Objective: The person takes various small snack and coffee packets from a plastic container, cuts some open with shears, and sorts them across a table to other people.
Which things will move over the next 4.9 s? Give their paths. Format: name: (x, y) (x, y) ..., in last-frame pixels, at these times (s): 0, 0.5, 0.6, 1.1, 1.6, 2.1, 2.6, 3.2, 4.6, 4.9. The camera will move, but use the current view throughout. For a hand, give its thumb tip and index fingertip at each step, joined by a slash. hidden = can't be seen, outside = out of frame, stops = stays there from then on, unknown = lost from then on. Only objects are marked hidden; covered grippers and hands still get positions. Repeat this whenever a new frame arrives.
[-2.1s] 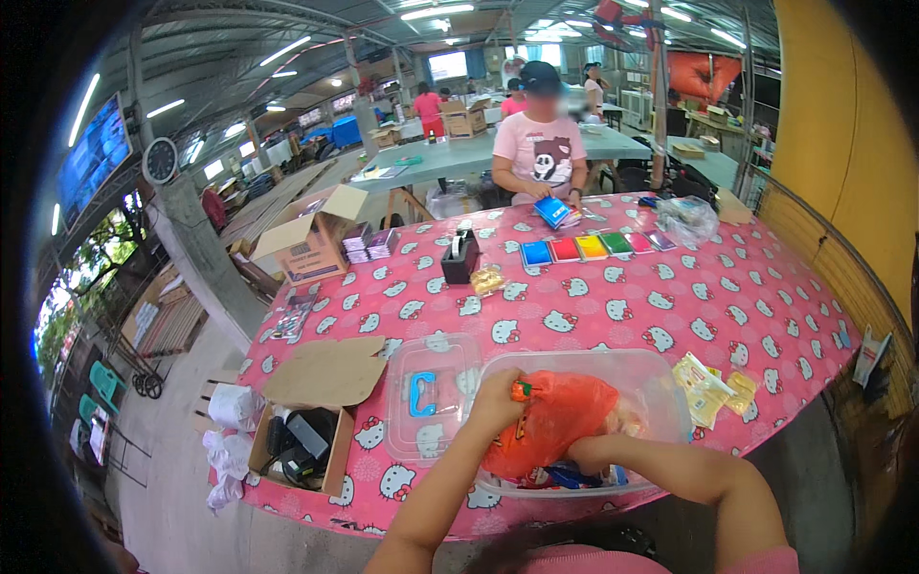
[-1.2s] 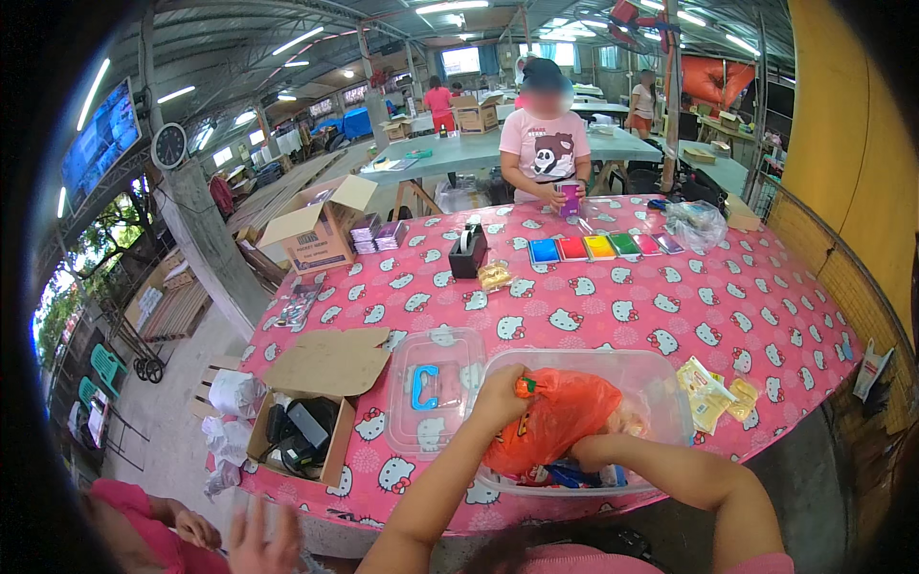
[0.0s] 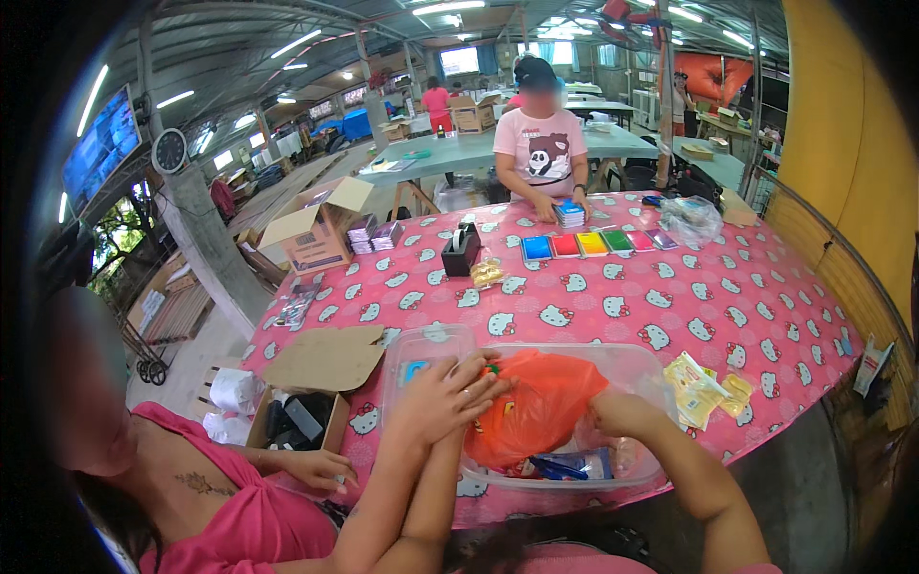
left hand: (482, 392)/(482, 373) (433, 364)/(434, 358) (437, 374)/(447, 367) (511, 454)/(506, 448) (509, 453)/(498, 451) (598, 433)/(594, 423) (580, 376)/(578, 371) (616, 446)/(615, 440) (615, 452)/(617, 450) (620, 450)/(618, 447)
right hand: (602, 424)/(595, 412) (629, 393)/(641, 374) (633, 394)/(645, 375) (627, 391)/(638, 375) (625, 391)/(636, 374) (627, 390)/(637, 371) (648, 371)/(643, 360) stops

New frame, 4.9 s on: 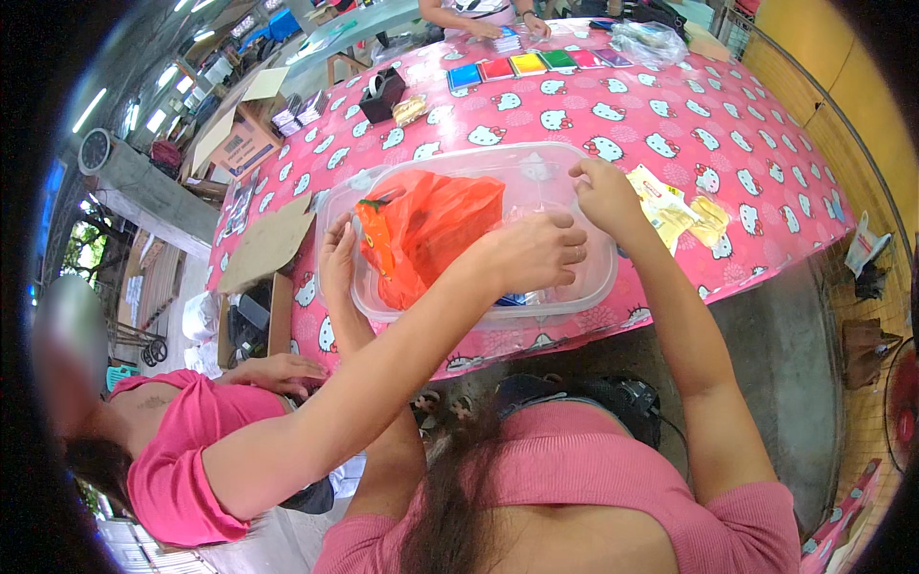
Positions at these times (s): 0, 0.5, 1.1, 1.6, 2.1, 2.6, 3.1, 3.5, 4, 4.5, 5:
orange plastic bag: (434, 227) (434, 227) (435, 259) (435, 245) (461, 248) (466, 251) (494, 246) (496, 210) (516, 194) (505, 216) (543, 229)
large orange Bravo biscuit pack: (376, 237) (376, 237) (390, 236) (385, 248) (444, 226) (446, 215) (495, 207) (524, 158) (577, 137) (555, 154) (610, 164)
orange and blue snack packet: hidden hidden hidden hidden hidden hidden (472, 163) (450, 116) (344, 72) (402, 148) (440, 128)
left hand: (557, 274)/(554, 271) (368, 228)/(367, 209) (373, 249)/(357, 226) (363, 251)/(345, 226) (434, 233)/(419, 208) (454, 240)/(434, 210) (486, 198)/(477, 171) (508, 141)/(499, 119) (321, 73)/(330, 66) (418, 140)/(416, 138) (428, 110)/(426, 108)
right hand: (580, 181)/(577, 172) (577, 175)/(576, 165) (418, 223)/(395, 207) (397, 244)/(384, 237) (462, 208)/(436, 195) (464, 186)/(448, 177) (535, 156)/(525, 145) (572, 128)/(569, 123) (603, 128)/(596, 120) (575, 147)/(583, 127) (626, 154)/(627, 134)

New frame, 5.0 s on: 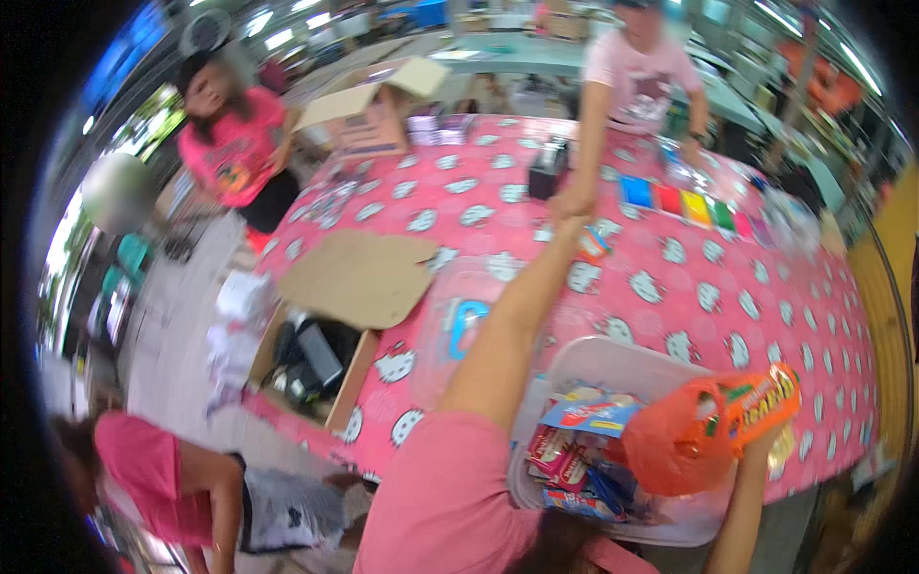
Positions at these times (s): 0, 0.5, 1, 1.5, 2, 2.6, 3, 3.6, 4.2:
orange plastic bag: (678, 438) (631, 447) (624, 429) (621, 435) (628, 475) (618, 474) (617, 450) (665, 519) (662, 473)
large orange Bravo biscuit pack: (757, 406) (660, 407) (637, 404) (633, 407) (643, 444) (611, 442) (646, 437) (699, 547) hidden
orange and blue snack packet: (590, 244) (497, 133) stops
translucent pink bag of buns: (687, 521) (687, 521) (672, 459) (657, 447) (662, 459) (663, 454) (720, 482) (397, 224) (308, 258)
left hand: (580, 212)/(578, 207) (693, 304)/(688, 243) (615, 396)/(626, 354) (617, 398)/(619, 357) (656, 400)/(654, 347) (688, 453)/(718, 411) (716, 469)/(756, 389) (388, 221)/(406, 211) (297, 241)/(305, 236)
right hand: (766, 392)/(773, 370) (716, 382)/(720, 359) (697, 450)/(705, 413) (671, 467)/(681, 418) (686, 468)/(688, 449) (678, 471)/(679, 461) (762, 458)/(767, 453) (735, 504)/(756, 470) (718, 486)/(726, 473)

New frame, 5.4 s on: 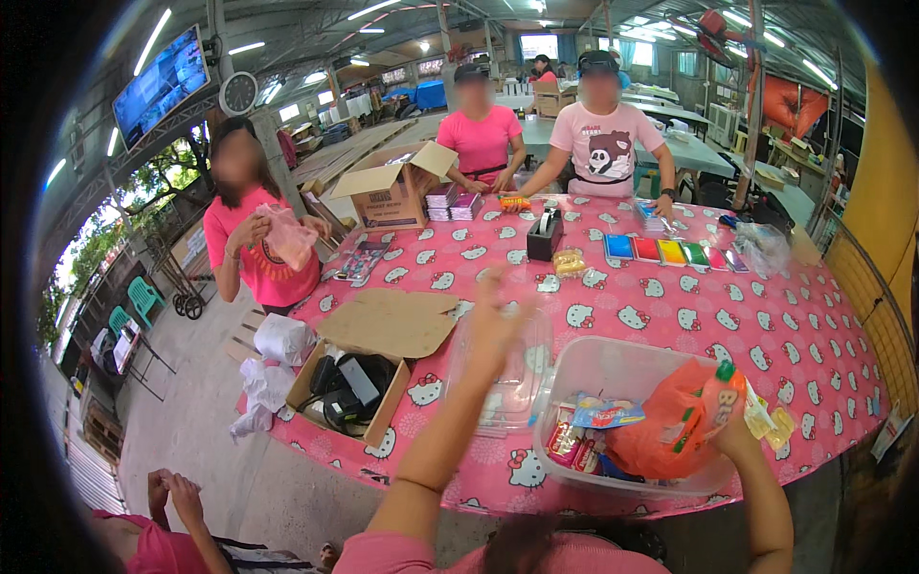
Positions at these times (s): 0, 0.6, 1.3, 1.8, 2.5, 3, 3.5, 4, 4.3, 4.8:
large orange Bravo biscuit pack: (707, 409) (714, 409) (720, 434) stops
small orange Bravo packet: hidden hidden (579, 208) (476, 210) (483, 212) (503, 202) (506, 177) stops
left hand: (533, 301)/(507, 267) (668, 445)/(682, 367) (555, 211)/(558, 212) (476, 217)/(476, 216) (473, 213)/(475, 216) (486, 205)/(487, 209) (504, 204)/(503, 208) (501, 216)/(489, 220) (507, 209)/(480, 204) (505, 224)/(475, 204)
right hand: (698, 415)/(691, 397) (707, 414)/(711, 388) (720, 365)/(739, 329) (686, 407)/(695, 389) (689, 409)/(696, 396) (688, 409)/(693, 400) (689, 393)/(691, 385) (601, 458)/(600, 453) (579, 488)/(587, 462) (567, 462)/(580, 426)

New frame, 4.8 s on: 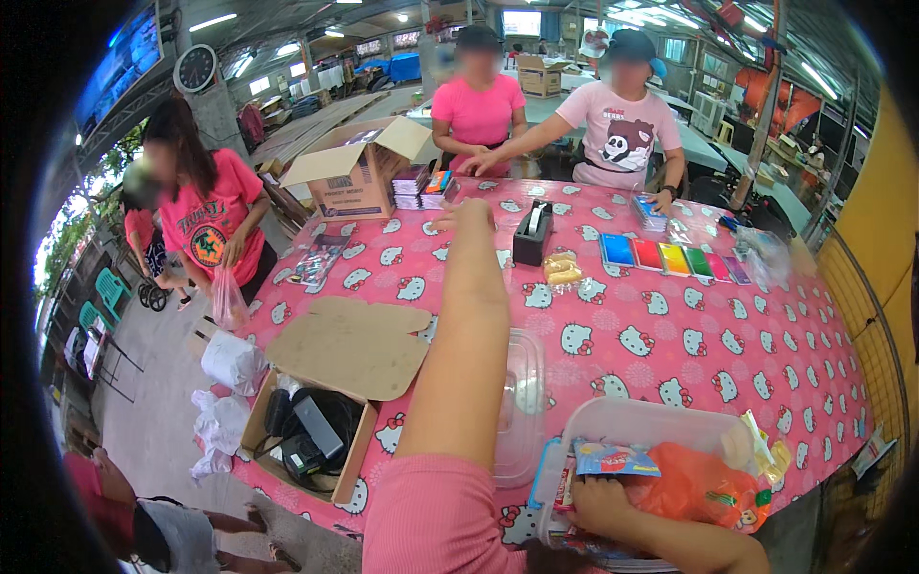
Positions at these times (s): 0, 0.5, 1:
orange and blue snack packet: (438, 182) (438, 182) (483, 196)
pink and white snack packets: (574, 495) (644, 481) (668, 197)
left hand: (492, 222)/(456, 195) (473, 212)/(416, 190) (502, 219)/(451, 203)
right hand: (566, 513)/(581, 473) (677, 475)/(676, 455) (692, 203)/(689, 196)

